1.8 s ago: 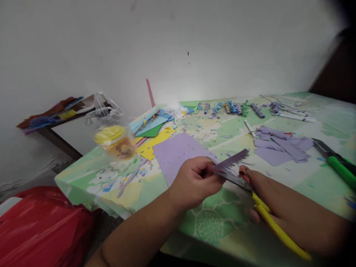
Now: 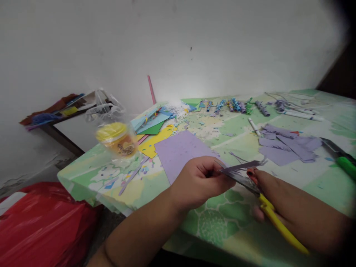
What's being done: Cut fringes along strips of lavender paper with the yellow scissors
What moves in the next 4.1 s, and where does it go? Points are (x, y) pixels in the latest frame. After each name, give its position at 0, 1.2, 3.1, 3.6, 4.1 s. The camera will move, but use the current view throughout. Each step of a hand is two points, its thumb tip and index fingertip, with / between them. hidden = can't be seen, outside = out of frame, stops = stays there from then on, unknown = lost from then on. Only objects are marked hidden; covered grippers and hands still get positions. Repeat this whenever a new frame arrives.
yellow-handled scissors: (264, 200) (264, 198) hidden (263, 154) (267, 149)
long fringed lavender paper strip: (243, 166) (239, 162) outside stops
left hand: (244, 186)/(225, 184) (242, 176)/(232, 178) (250, 184)/(242, 183) (248, 169)/(243, 175) (237, 162)/(232, 169)

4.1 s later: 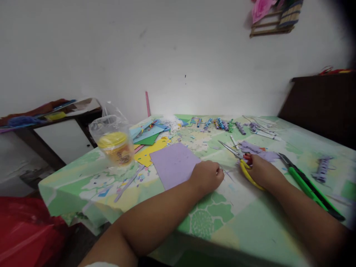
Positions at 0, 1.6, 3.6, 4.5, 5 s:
yellow-handled scissors: (244, 161) (263, 155) hidden (255, 172) (258, 165)
short lavender paper piece: hidden (241, 162) (229, 170) (229, 187) (223, 178)
left hand: (220, 171)/(217, 177) (227, 173)/(224, 176) (232, 174)/(230, 173) (236, 179)/(239, 185) (229, 173)/(225, 172)
right hand: (240, 164)/(243, 160) (245, 152)/(243, 152) unknown

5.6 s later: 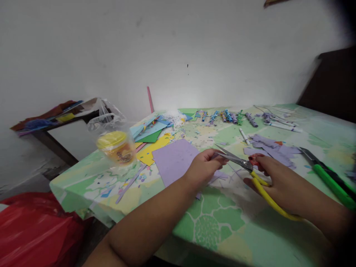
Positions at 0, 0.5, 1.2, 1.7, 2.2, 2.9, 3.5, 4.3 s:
yellow-handled scissors: (255, 174) (254, 174) (255, 177) (256, 179) (257, 179) (257, 178) (265, 172) (258, 181)
left hand: (228, 159)/(227, 156) (221, 158)/(226, 159) (226, 161)/(228, 158) (228, 160)/(231, 161) (224, 162)/(229, 164) (227, 163)/(228, 165) (223, 153)/(223, 156) (226, 162)/(228, 165)
right hand: (245, 178)/(246, 165) (243, 178)/(247, 168) (243, 180)/(248, 171) (245, 184)/(247, 173) (244, 185)/(248, 175) (247, 185)/(254, 179) (249, 179)/(253, 171) (248, 190)/(248, 181)

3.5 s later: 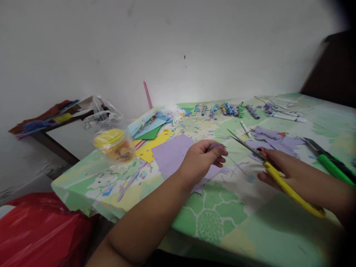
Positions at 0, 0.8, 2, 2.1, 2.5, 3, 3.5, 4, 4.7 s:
yellow-handled scissors: (268, 165) (261, 175) (261, 175) (261, 176) (261, 174) (262, 174) (261, 172) (264, 160) (266, 183)
short lavender paper piece: (216, 147) (219, 153) (220, 154) (220, 154) (221, 154) (222, 154) (220, 155) (217, 155) (210, 148)
left hand: (225, 148)/(224, 151) (227, 156)/(230, 160) (228, 159)/(229, 163) (228, 158)/(229, 162) (229, 158)/(228, 162) (230, 158)/(228, 162) (227, 160)/(228, 163) (222, 154)/(225, 157) (208, 144)/(215, 143)
right hand: (252, 173)/(256, 164) (250, 184)/(250, 175) (249, 184)/(249, 174) (249, 184)/(248, 172) (251, 186)/(250, 171) (252, 185)/(250, 171) (251, 181)/(249, 164) (253, 165)/(264, 153) (264, 181)/(257, 176)

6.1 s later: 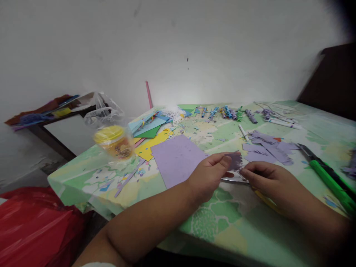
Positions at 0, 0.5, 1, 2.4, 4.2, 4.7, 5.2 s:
short lavender paper piece: (234, 160) (236, 172) (238, 169) (242, 176) (235, 165) (232, 164) (229, 162)
left hand: (232, 154)/(239, 154) (238, 166)/(236, 159) (239, 173)/(239, 177) (246, 171)/(239, 182) (234, 165)/(234, 166) (231, 165)/(232, 169) (228, 161)/(230, 163)
right hand: (237, 172)/(242, 178) (248, 157)/(244, 165) (238, 175)/(233, 171) (243, 177)/(238, 166) (268, 152)/(238, 158) (288, 146)/(245, 149) (301, 146)/(245, 146)

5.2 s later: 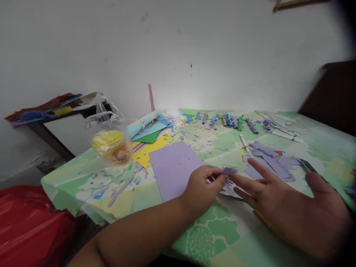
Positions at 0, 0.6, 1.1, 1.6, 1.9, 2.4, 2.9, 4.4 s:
left hand: (227, 176)/(229, 178) (227, 177)/(228, 182) (226, 177)/(228, 180) (225, 175)/(227, 177) (226, 177)/(228, 180) (227, 181)/(229, 186) (229, 181)/(228, 188) (225, 174)/(223, 177)
right hand: (304, 166)/(245, 159) (304, 165)/(249, 161) (316, 166)/(250, 160) (312, 168)/(247, 158) (304, 168)/(245, 160) (311, 167)/(246, 161) (306, 163)/(248, 161) (293, 163)/(254, 168)

